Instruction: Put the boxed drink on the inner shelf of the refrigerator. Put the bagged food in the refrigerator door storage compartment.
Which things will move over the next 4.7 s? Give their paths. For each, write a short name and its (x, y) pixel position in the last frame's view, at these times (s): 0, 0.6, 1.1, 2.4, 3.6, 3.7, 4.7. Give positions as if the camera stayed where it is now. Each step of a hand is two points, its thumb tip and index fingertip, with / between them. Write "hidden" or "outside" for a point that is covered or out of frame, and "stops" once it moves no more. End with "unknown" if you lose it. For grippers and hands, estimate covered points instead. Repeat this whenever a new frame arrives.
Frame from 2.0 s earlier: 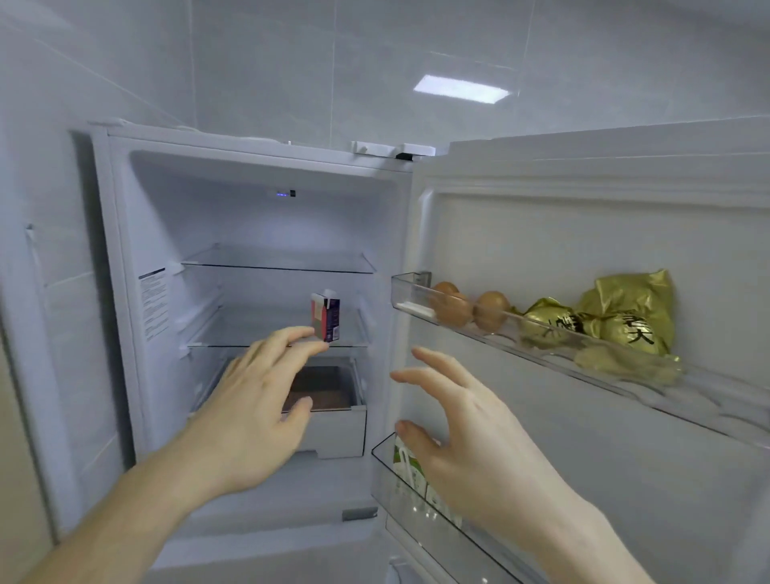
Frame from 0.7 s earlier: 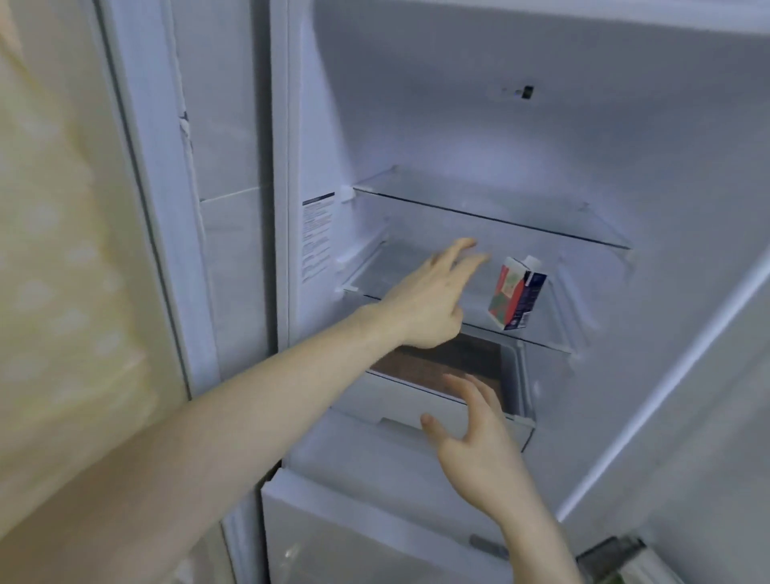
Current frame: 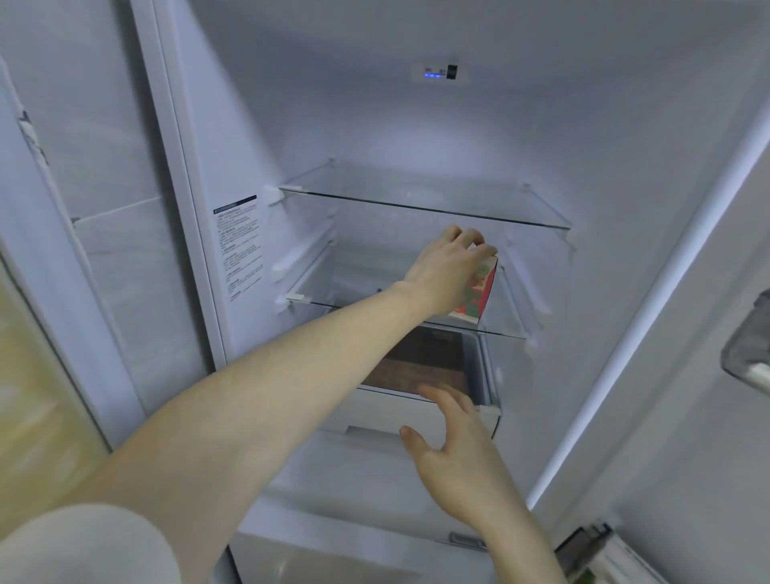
left hand: (461, 284)/(487, 250) (183, 463)/(217, 411) unknown
right hand: (406, 423)/(415, 382) (242, 472)/(241, 422) outside unknown

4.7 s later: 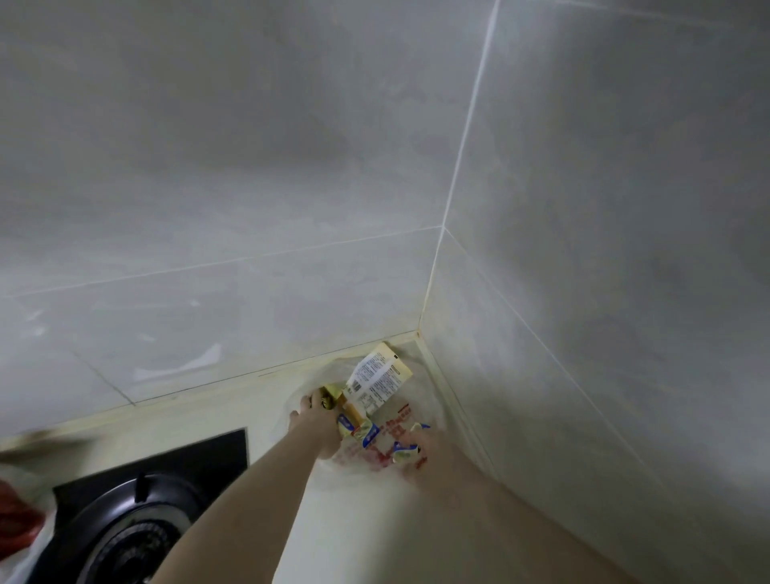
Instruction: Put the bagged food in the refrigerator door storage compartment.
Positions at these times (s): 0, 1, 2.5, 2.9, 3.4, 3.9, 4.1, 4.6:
gold foil-wrapped snack: (330, 397) (323, 414) (309, 518) outside hidden hidden hidden hidden
pale yellow food pouch: (377, 379) (377, 379) (430, 481) outside hidden hidden hidden hidden
left hand: (329, 436)/(342, 400) (308, 429)/(312, 419) (276, 524)/(277, 541) outside unknown
right hand: (411, 468)/(399, 459) (402, 458)/(391, 450) (466, 511)/(461, 520) outside unknown

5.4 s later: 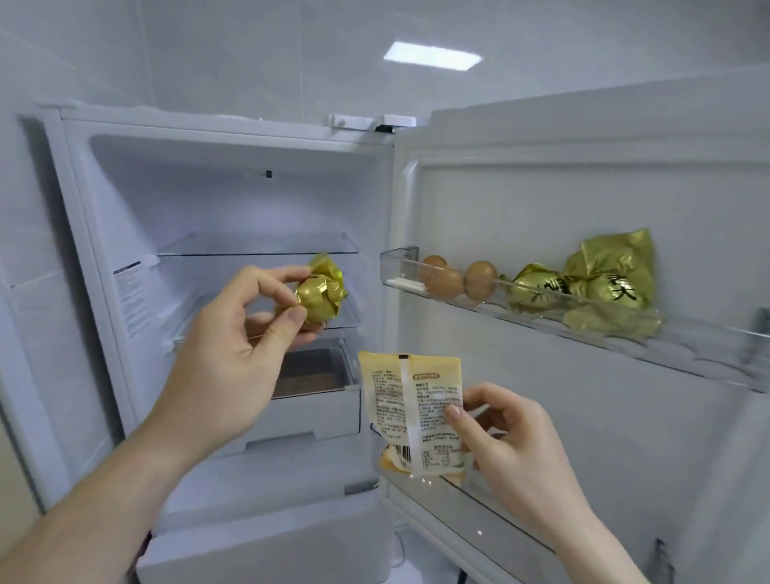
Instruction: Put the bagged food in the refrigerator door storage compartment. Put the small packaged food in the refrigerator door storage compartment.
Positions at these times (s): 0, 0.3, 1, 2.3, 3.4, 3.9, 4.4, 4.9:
gold foil-wrapped snack: (320, 291) (482, 210) (718, 302) (713, 315) (713, 315) hidden hidden hidden
pale yellow food pouch: (413, 415) (451, 429) (495, 433) (511, 473) (527, 462) (521, 461) hidden hidden
left hand: (295, 309)/(290, 311) (452, 193)/(443, 200) (717, 271)/(702, 271) (417, 477)/(425, 460) (417, 485)/(427, 459) (306, 534)/(316, 479) outside outside
right hand: (449, 408)/(446, 414) (483, 420)/(477, 427) (525, 422)/(519, 433) (540, 466)/(532, 469) (539, 447)/(532, 413) (392, 507)/(383, 465) outside outside

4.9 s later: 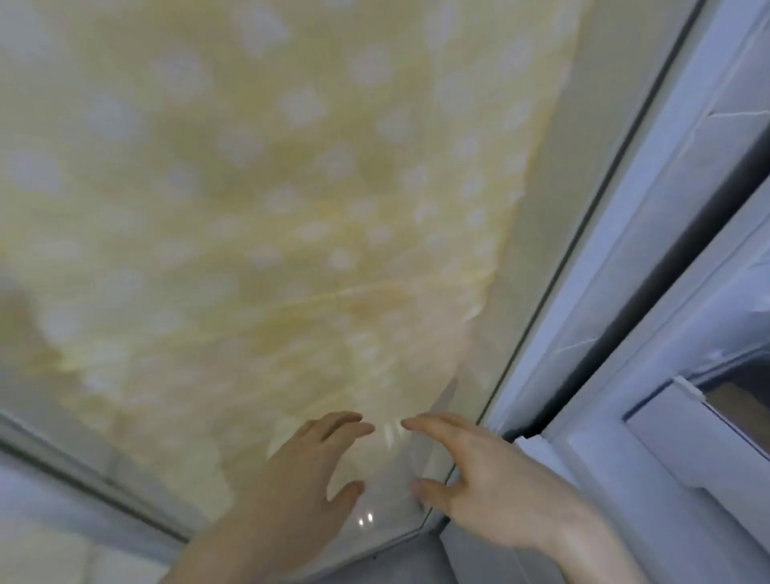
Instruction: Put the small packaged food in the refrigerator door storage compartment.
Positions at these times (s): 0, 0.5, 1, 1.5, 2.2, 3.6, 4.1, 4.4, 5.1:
left hand: (365, 472)/(379, 415) outside unknown
right hand: (408, 476)/(398, 410) outside unknown

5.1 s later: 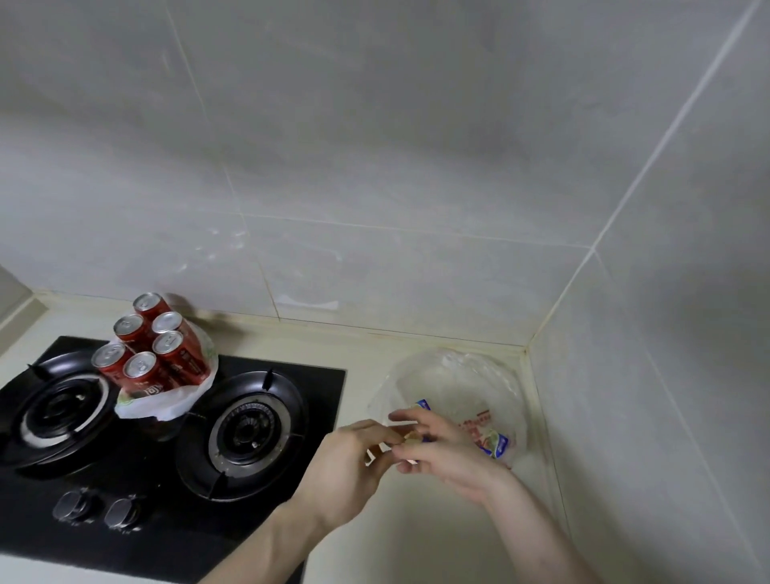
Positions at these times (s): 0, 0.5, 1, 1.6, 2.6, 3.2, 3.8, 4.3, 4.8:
small white butter tub with blue-gold lid: (409, 438) (376, 441) (358, 431) (383, 472) hidden hidden hidden hidden hidden
small butter tub with blue-gold lid: (422, 406) (422, 406) (420, 411) (446, 513) hidden hidden hidden hidden hidden
left hand: (402, 454)/(408, 447) (355, 443)/(362, 450) (337, 436)/(342, 445) (360, 465)/(364, 477) unknown
right hand: (391, 451)/(389, 418) (423, 396)/(420, 401) (425, 419)/(425, 413) (437, 517)/(440, 522) unknown

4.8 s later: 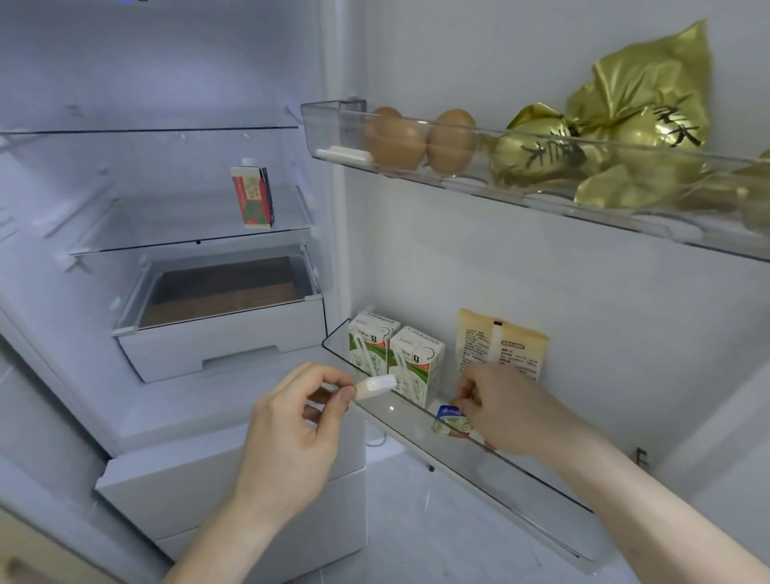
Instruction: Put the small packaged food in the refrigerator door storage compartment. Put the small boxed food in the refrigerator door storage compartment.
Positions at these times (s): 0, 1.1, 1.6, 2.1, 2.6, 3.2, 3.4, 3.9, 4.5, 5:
small white butter tub with blue-gold lid: (374, 387) (494, 421) (490, 451) (485, 436) hidden hidden hidden hidden hidden hidden
left hand: (346, 390)/(353, 394) (476, 397)/(477, 403) (469, 401)/(467, 405) (315, 424)/(326, 426) outside/(15, 547) outside outside unknown
right hand: (467, 396)/(462, 406) (534, 432)/(509, 435) (521, 437)/(504, 448) (440, 419)/(426, 401) (137, 546)/(108, 478) outside outside unknown

